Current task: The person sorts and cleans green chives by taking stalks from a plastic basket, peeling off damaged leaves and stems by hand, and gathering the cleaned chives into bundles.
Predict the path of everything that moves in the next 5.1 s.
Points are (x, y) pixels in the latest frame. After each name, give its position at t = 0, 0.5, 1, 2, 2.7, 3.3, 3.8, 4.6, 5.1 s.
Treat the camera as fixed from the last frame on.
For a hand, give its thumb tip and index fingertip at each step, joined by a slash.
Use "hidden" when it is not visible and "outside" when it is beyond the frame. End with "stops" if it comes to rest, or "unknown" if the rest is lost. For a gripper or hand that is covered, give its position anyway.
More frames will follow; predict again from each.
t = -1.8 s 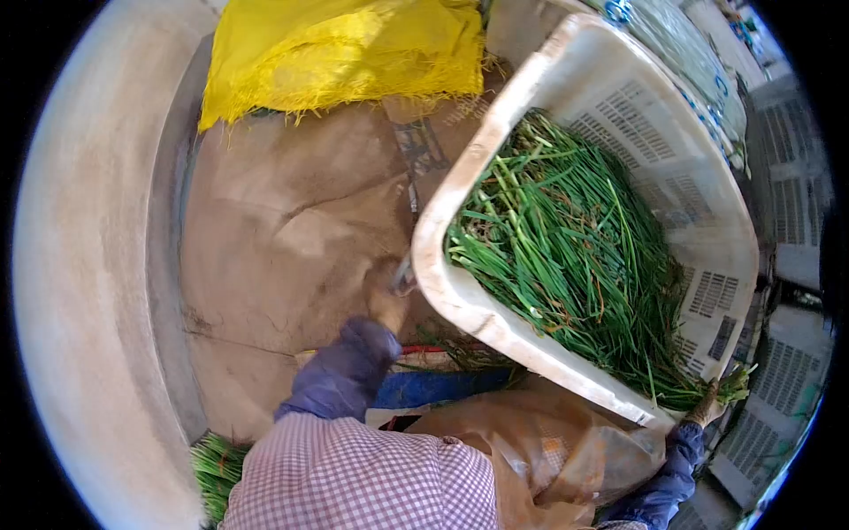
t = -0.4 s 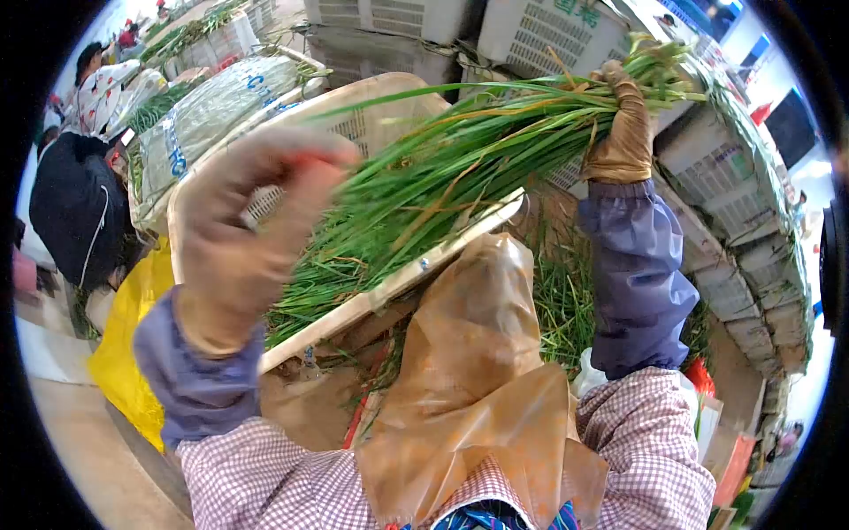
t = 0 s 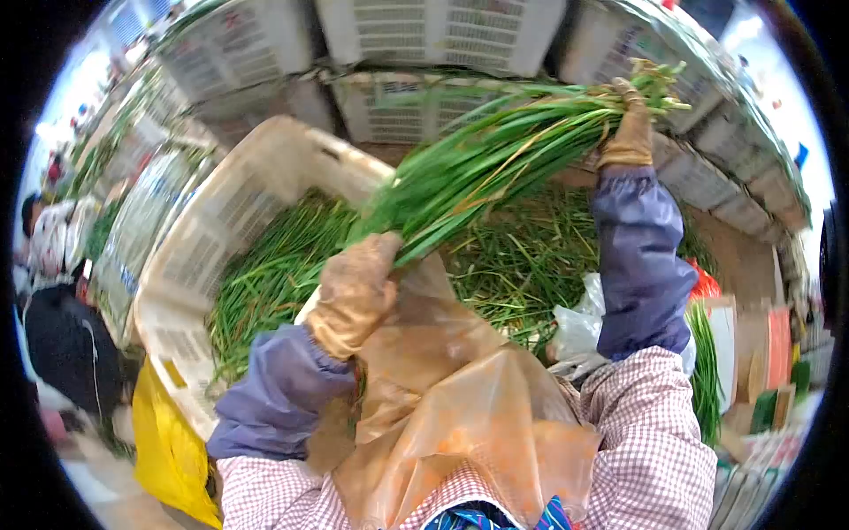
bunch of untrimmed green chives: (504, 152) (649, 159) (538, 280) (473, 282) (485, 285) (483, 285) (476, 291) (463, 290) (462, 290)
bunch of cleaned green chives: hidden hidden hidden hidden hidden hidden hidden (554, 242) (539, 288)
left hand: (389, 273)/(396, 247) (720, 124)/(698, 51) (515, 377)/(519, 335) (471, 375)/(461, 328) (475, 363)/(469, 334) (477, 369)/(472, 337) (457, 374)/(458, 342) (452, 386)/(450, 349) (454, 387)/(451, 346)
right hand: (617, 80)/(606, 83) (719, 134)/(714, 119) (566, 230)/(535, 212) (613, 200)/(607, 200) (567, 203)/(574, 187) (573, 200)/(567, 196) (541, 220)/(541, 221) (607, 204)/(595, 203) (522, 211)/(512, 226)

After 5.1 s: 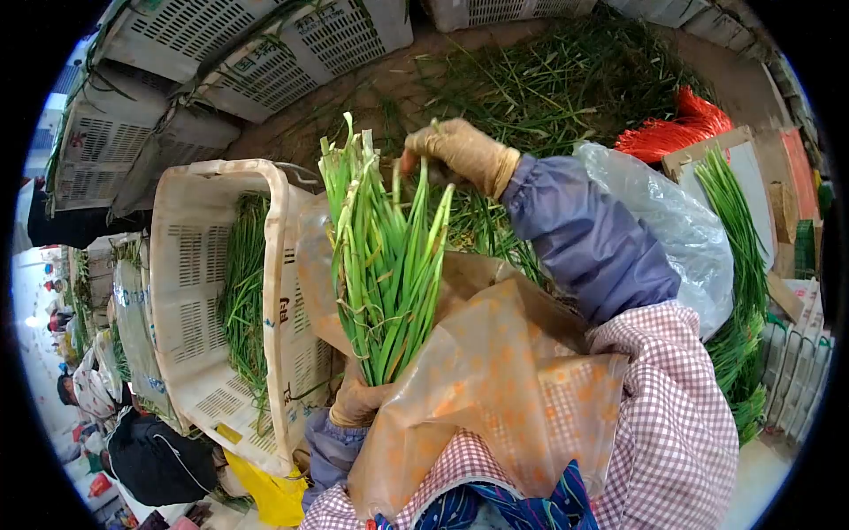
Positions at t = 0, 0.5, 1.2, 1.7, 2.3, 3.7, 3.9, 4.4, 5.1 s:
bunch of untrimmed green chives: (382, 265) (372, 258) (338, 261) (329, 265) (332, 262) (334, 270) (333, 268) (341, 270) (390, 272)
bunch of cleaned green chives: (480, 219) (513, 209) (493, 191) (521, 155) (440, 235) (479, 163) (503, 193) (464, 187) (465, 247)
left hand: (410, 389)/(399, 332) (415, 383)/(403, 326) (384, 384)/(379, 330) (377, 387)/(377, 331) (377, 396)/(377, 335) (362, 390)/(372, 346) (368, 391)/(375, 345) (377, 394)/(382, 340) (391, 385)/(381, 307)
right hand: (410, 130)/(408, 154) (481, 126)/(480, 134) (472, 100)/(459, 110) (577, 27)/(558, 40) (368, 197)/(369, 202) (457, 95)/(456, 95) (476, 110)/(475, 100) (487, 63)/(472, 79) (392, 210)/(395, 215)

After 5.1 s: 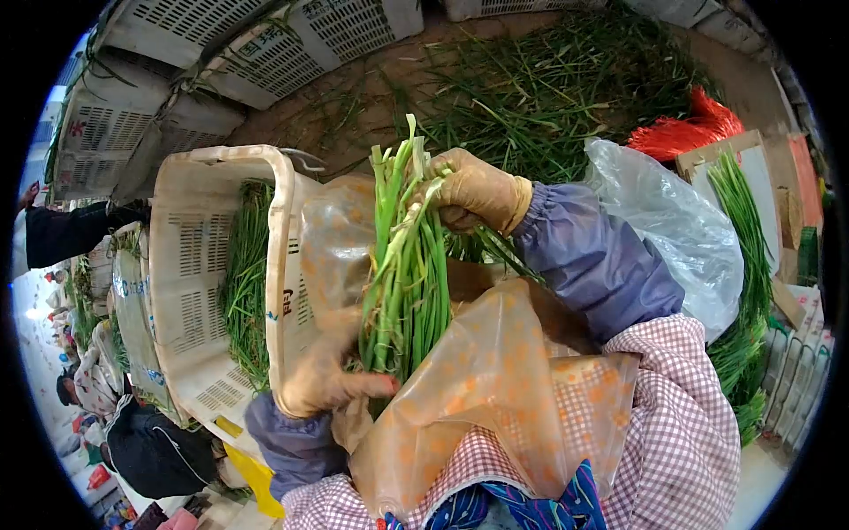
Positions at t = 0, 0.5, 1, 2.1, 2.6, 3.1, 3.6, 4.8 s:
bunch of cleaned green chives: (484, 241) (518, 233) (501, 240) (490, 241) (490, 198) (500, 238) (498, 247) (506, 254)
left hand: (404, 386)/(392, 302) (408, 253)/(427, 232) (412, 251)/(427, 237) (399, 254)/(422, 238) (406, 257)/(428, 243) (403, 250)/(424, 236) (428, 240)/(412, 208) (416, 267)/(414, 227)
right hand: (408, 200)/(410, 205) (450, 189)/(443, 186) (440, 194)/(447, 194) (421, 204)/(423, 209) (466, 124)/(469, 127) (441, 199)/(443, 204) (424, 189)/(434, 195) (433, 219)/(431, 217)

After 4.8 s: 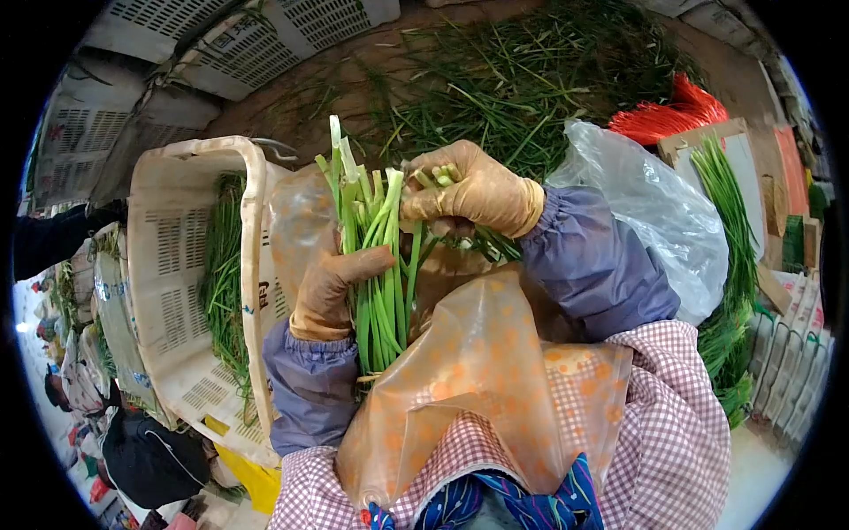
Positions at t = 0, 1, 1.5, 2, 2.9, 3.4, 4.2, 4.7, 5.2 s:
bunch of untrimmed green chives: (377, 265) (367, 266) (364, 267) (366, 256) (366, 245) (364, 250) (372, 250) (385, 256) (392, 250)
bunch of cleaned green chives: (480, 238) (475, 229) (462, 239) (454, 205) (451, 210) (460, 220) (553, 167) (487, 197) (479, 229)
left hand: (387, 255)/(385, 213) (364, 233)/(366, 201) (347, 222)/(370, 212) (362, 229)/(371, 196) (344, 197)/(368, 183) (367, 207)/(361, 178) (367, 217)/(366, 197) (389, 224)/(399, 206) (398, 208)/(392, 183)
right hand: (403, 204)/(402, 202) (442, 151)/(434, 175) (393, 162)/(394, 173) (411, 118)/(407, 111) (358, 170)/(358, 152) (380, 186)/(390, 186) (525, 79)/(521, 64) (440, 116)/(443, 117) (415, 165)/(409, 159)

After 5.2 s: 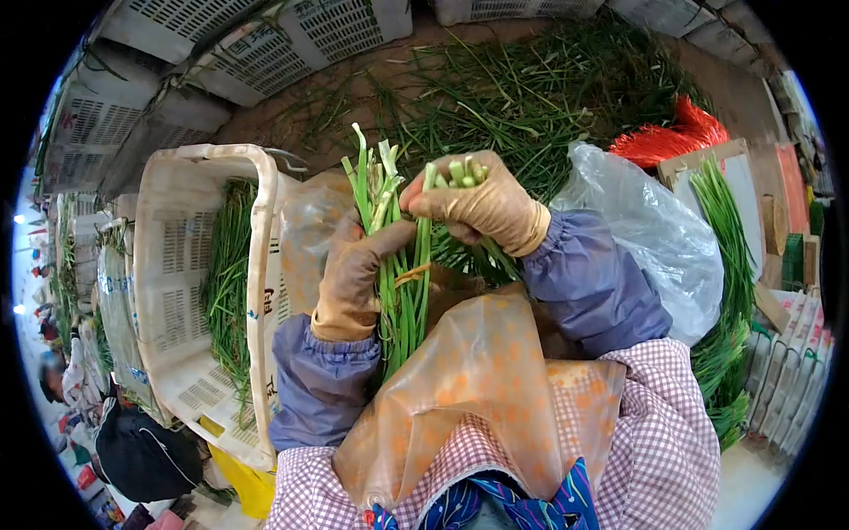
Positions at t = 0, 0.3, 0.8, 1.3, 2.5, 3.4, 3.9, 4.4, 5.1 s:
bunch of untrimmed green chives: (398, 265) (360, 268) (393, 265) (372, 265) (397, 268) (391, 266) (375, 270) (393, 254) (387, 248)
bunch of cleaned green chives: (480, 249) (550, 156) (467, 236) (526, 161) (485, 231) (468, 240) (500, 201) (470, 247) (489, 243)
left hand: (405, 226)/(400, 201) (359, 219)/(378, 201) (394, 228)/(394, 209) (371, 221)/(385, 206) (416, 234)/(410, 218) (395, 235)/(387, 199) (377, 241)/(379, 224) (398, 223)/(393, 202) (384, 209)/(384, 201)
right hand: (424, 186)/(417, 181) (611, 38)/(603, 45) (407, 165)/(409, 158) (553, 70)/(559, 73) (442, 160)/(433, 154) (409, 199)/(414, 194) (493, 109)/(496, 101) (404, 210)/(409, 205) (433, 202)/(436, 195)

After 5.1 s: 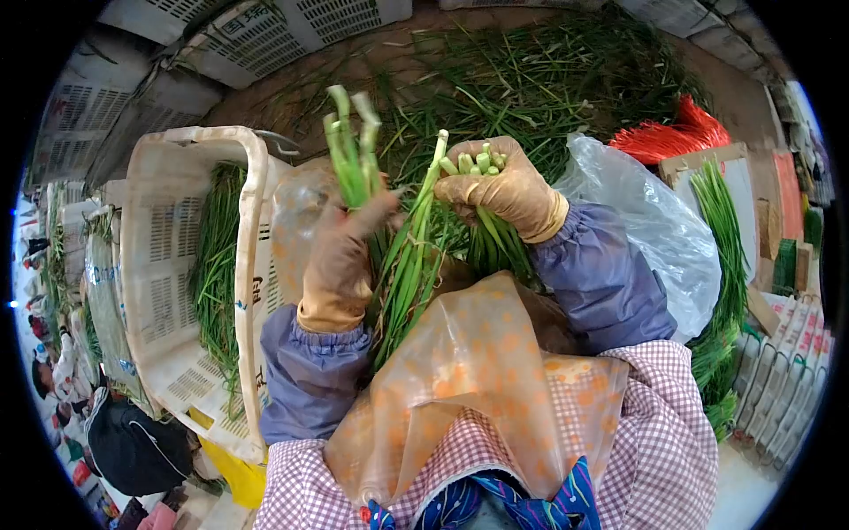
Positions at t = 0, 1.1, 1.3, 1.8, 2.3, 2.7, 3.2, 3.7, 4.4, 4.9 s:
bunch of untrimmed green chives: (385, 238) (338, 240) (346, 238) (419, 235) (391, 237) (423, 239) (419, 231) (422, 238) (419, 236) (402, 216)
bunch of cleaned green chives: (494, 236) (508, 242) (515, 234) (523, 195) (532, 159) (531, 201) (544, 203) (512, 211) (509, 211) (503, 203)
left hand: (383, 197)/(382, 188) (338, 185)/(340, 189) (337, 182)/(344, 185) (430, 239)/(420, 210) (377, 214)/(395, 191) (425, 228)/(429, 205) (404, 208)/(402, 191) (420, 206)/(418, 188) (422, 206)/(424, 193) (431, 213)/(423, 207)
right hand: (435, 191)/(438, 184) (456, 197)/(449, 201) (474, 172)/(458, 189) (533, 101)/(521, 101) (602, 79)/(593, 79) (453, 119)/(438, 105) (490, 118)/(483, 101) (490, 116)/(480, 122) (475, 138)/(472, 132) (498, 100)/(495, 103)

